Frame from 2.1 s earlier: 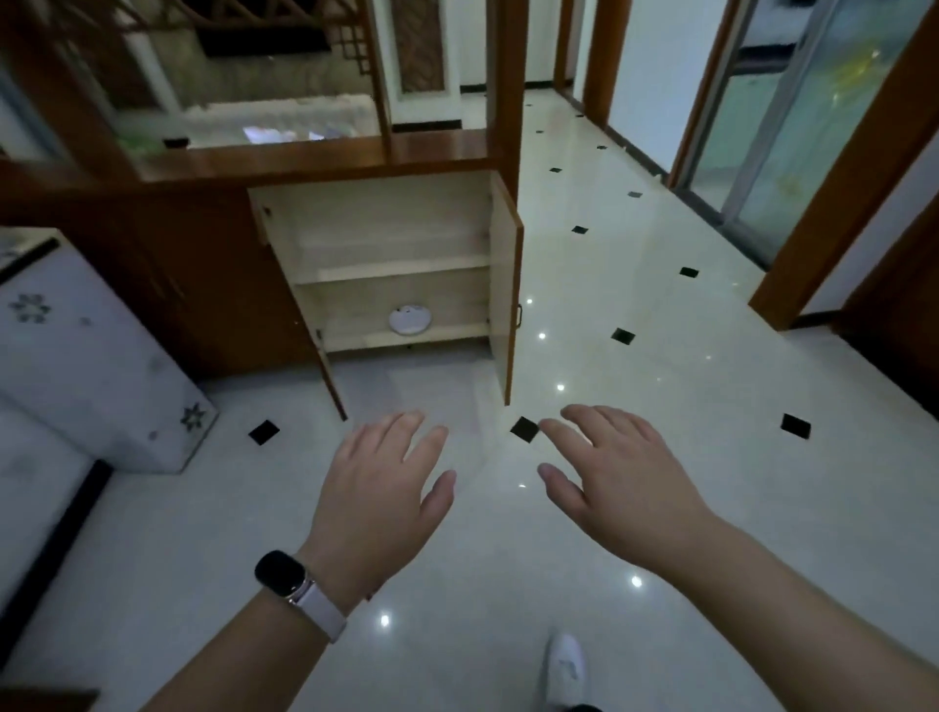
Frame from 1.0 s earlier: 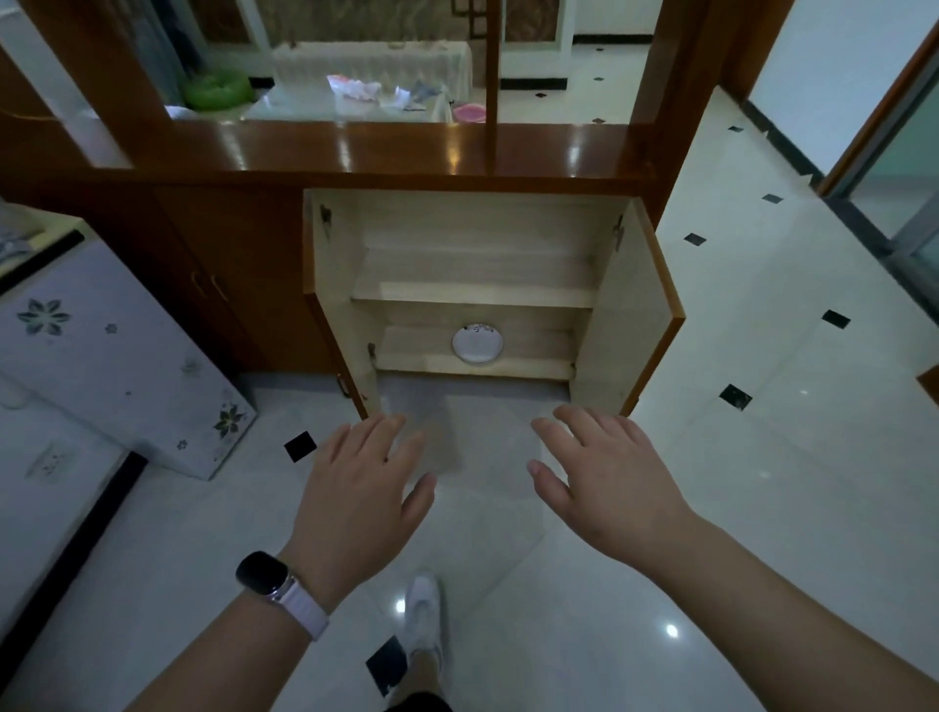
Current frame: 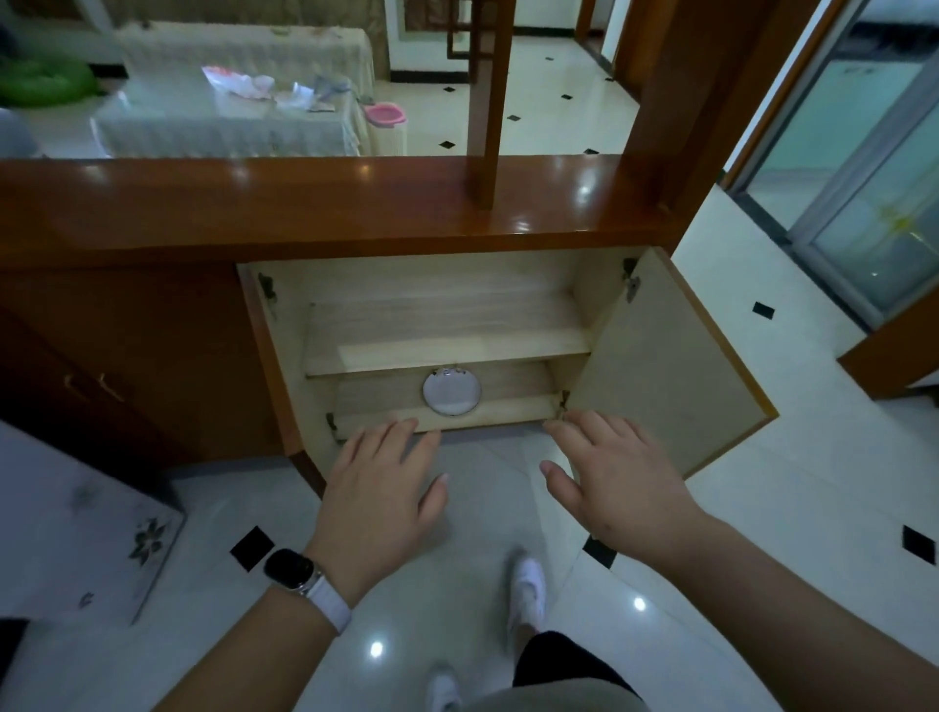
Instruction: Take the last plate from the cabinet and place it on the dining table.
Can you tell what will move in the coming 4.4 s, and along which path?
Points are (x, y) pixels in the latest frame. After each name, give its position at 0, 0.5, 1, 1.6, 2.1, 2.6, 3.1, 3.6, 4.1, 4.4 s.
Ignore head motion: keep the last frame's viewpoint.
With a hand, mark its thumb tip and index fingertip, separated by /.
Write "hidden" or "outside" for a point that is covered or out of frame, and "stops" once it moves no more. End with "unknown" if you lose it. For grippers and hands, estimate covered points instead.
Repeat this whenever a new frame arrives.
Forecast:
white plate with cartoon print and dark rim: (452, 391) (452, 391) (452, 391) (452, 391) (452, 391) (455, 391) (454, 393) (456, 406) (468, 433) (473, 422)
left hand: (437, 478)/(426, 442) (474, 360)/(463, 345) (477, 330)/(466, 322) (451, 415)/(444, 406) (443, 426)/(432, 415) (435, 410)/(435, 409) (437, 411)/(434, 408) (441, 429)/(432, 414) (451, 465)/(443, 445) (447, 459)/(441, 434)
right hand: (553, 465)/(560, 444) (537, 348)/(539, 344) (524, 329)/(524, 330) (491, 411)/(493, 399) (487, 413)/(491, 404) (477, 398)/(478, 402) (475, 401)/(473, 394) (481, 416)/(477, 406) (498, 449)/(495, 437) (513, 447)/(507, 430)

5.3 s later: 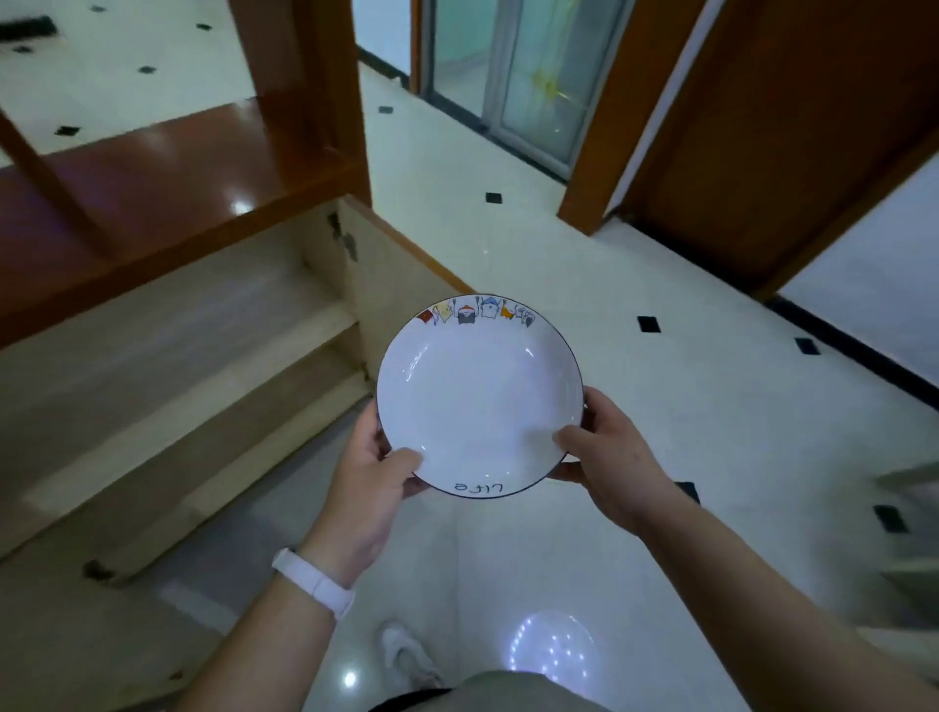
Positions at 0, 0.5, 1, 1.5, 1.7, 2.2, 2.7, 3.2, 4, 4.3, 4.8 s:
white plate with cartoon print and dark rim: (480, 396) outside outside outside outside outside outside outside outside outside outside
left hand: (422, 460)/(418, 397) (875, 542)/(927, 489) outside outside outside outside outside outside outside outside outside
right hand: (562, 443)/(543, 400) outside outside outside outside outside outside outside outside outside outside

